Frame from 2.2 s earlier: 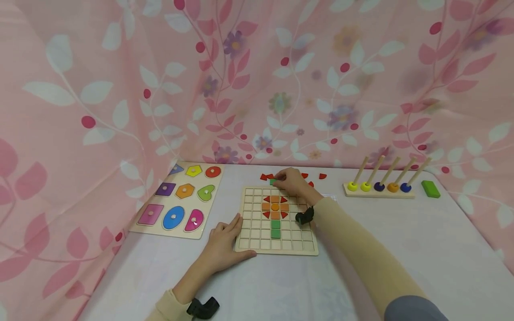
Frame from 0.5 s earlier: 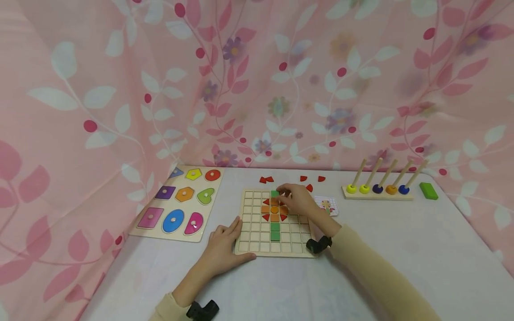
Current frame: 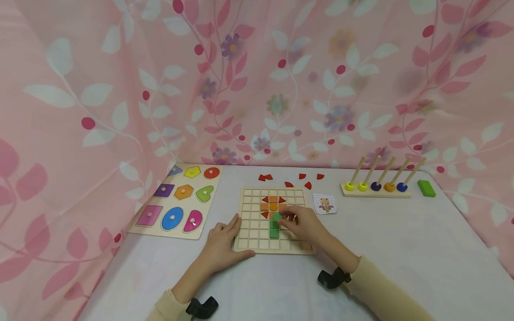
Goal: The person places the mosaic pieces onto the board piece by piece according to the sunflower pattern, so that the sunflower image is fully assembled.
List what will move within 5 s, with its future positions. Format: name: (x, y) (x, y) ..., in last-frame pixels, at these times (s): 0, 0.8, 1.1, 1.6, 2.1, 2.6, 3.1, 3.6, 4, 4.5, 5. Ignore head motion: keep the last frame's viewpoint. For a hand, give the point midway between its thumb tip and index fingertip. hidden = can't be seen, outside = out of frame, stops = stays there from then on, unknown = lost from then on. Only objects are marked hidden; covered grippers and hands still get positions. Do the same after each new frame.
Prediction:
green square mosaic tile: (277, 216) (277, 242) stops
right hand: (277, 220) (276, 249) (273, 248) (272, 248) (273, 247) (274, 247) (273, 245) (294, 204) (307, 184) stops

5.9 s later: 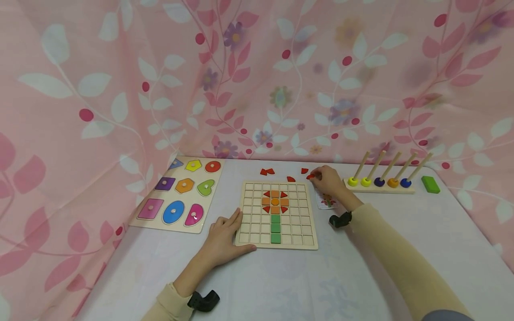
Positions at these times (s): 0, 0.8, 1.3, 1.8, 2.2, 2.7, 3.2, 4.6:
red quarter-circle mosaic piece: (311, 177) (301, 190) (291, 218) (289, 222) stops
right hand: (310, 177) (301, 192) (290, 221) (288, 225) (284, 223) (285, 222) (285, 223) (307, 172)

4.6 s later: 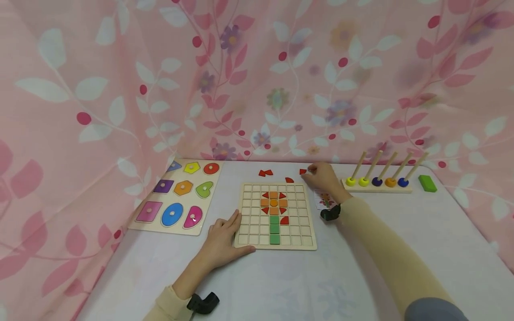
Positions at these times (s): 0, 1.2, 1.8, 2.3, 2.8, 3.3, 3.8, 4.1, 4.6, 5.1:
red quarter-circle mosaic piece: (303, 171) (299, 172) (300, 172) (302, 174) (302, 203) (296, 219) stops
right hand: (305, 173) (299, 174) (298, 174) (300, 176) (298, 207) (291, 223) stops

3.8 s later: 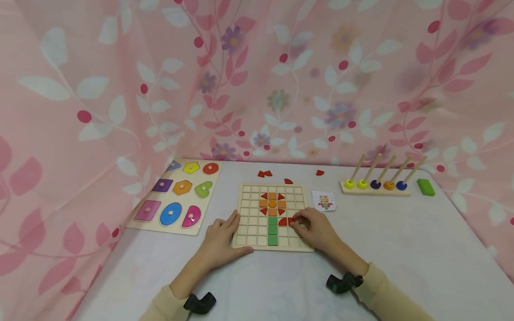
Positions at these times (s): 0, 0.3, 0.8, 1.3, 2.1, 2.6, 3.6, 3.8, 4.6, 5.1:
red quarter-circle mosaic piece: (320, 173) (320, 173) (320, 173) (320, 173) (320, 173) (320, 170) (312, 175) stops
right hand: (290, 224) (290, 224) (291, 224) (290, 225) (301, 198) (313, 168) (310, 176) (310, 177) stops

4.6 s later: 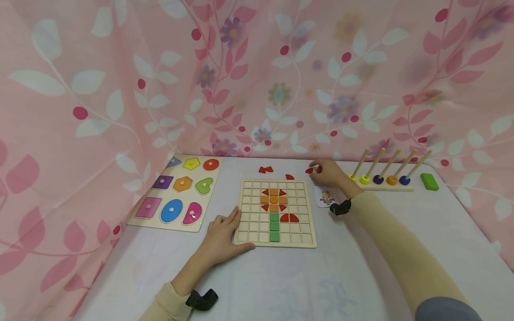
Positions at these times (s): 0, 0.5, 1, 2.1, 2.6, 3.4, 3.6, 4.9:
red quarter-circle mosaic piece: (309, 170) (310, 172) (309, 172) (264, 214) (276, 204) (288, 223) (290, 221) (284, 226)
right hand: (310, 171) (307, 173) (305, 174) (260, 218) (271, 209) (284, 226) stops

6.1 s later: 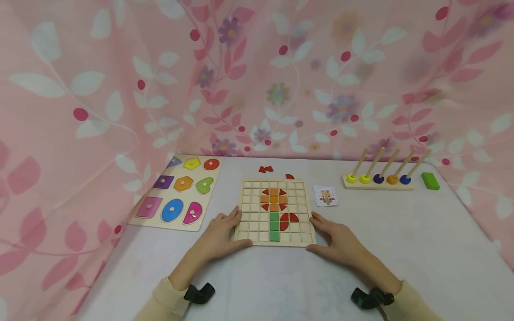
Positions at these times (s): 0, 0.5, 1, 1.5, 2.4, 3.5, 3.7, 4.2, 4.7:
red quarter-circle mosaic piece: (290, 177) (290, 177) (290, 177) (287, 175) (280, 177) (281, 175) (280, 174) (278, 174) (263, 206)
left hand: (246, 226) (248, 182) (283, 170) (288, 174) (280, 171) (279, 172) (280, 173) (277, 174) (264, 208)

